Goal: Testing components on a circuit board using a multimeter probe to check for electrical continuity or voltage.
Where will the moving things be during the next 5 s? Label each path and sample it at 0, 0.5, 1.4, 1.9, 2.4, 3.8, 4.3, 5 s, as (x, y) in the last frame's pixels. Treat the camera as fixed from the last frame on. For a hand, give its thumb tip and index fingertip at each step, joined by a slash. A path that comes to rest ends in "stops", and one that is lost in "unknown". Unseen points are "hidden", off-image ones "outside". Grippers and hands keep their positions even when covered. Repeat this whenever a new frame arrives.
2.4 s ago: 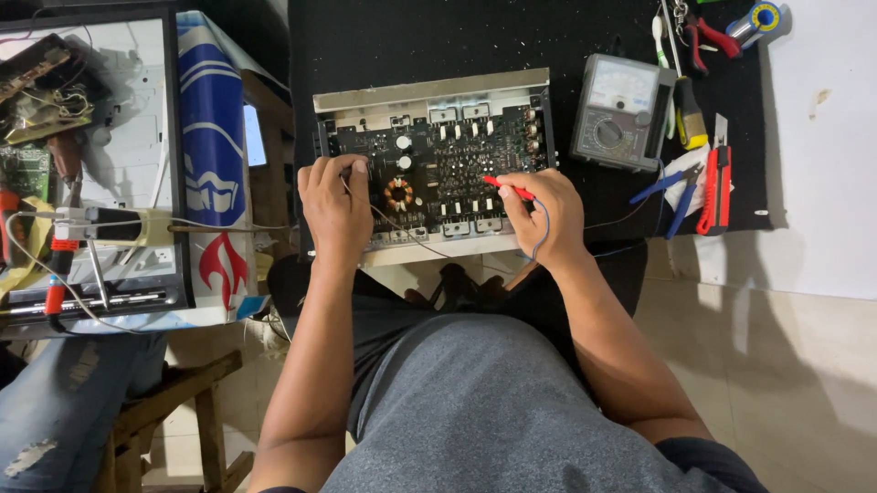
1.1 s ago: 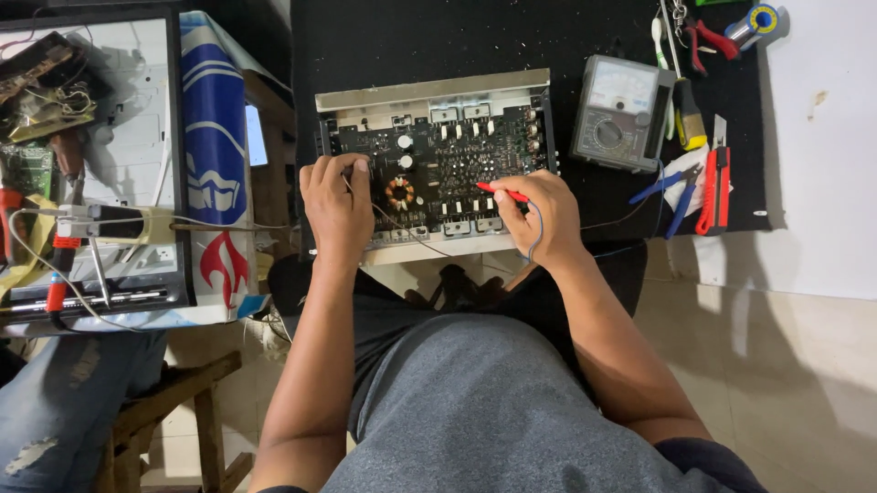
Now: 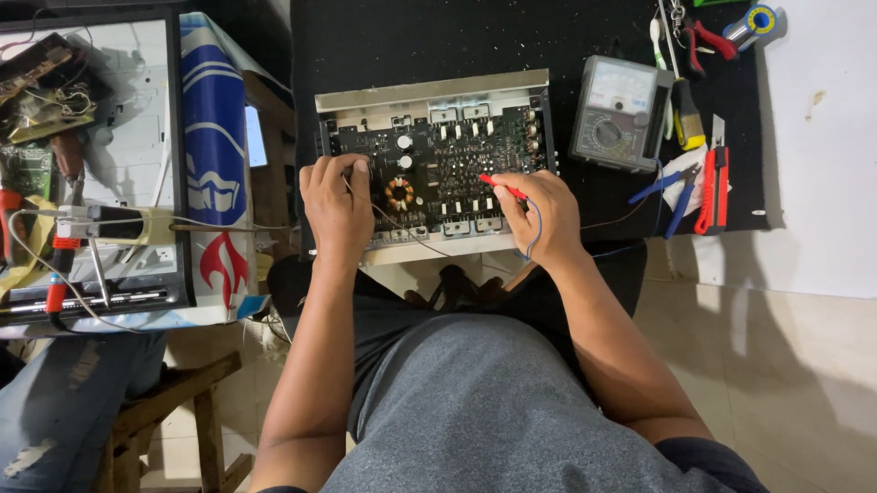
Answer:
red multimeter probe: (504, 188) (499, 189) (498, 192) (522, 185) (533, 188) (531, 175) (536, 180) (533, 183)
right hand: (498, 190)/(493, 181) (494, 194)/(487, 184) (494, 195)/(486, 189) (513, 186)/(510, 180) (523, 181)/(524, 179) stops

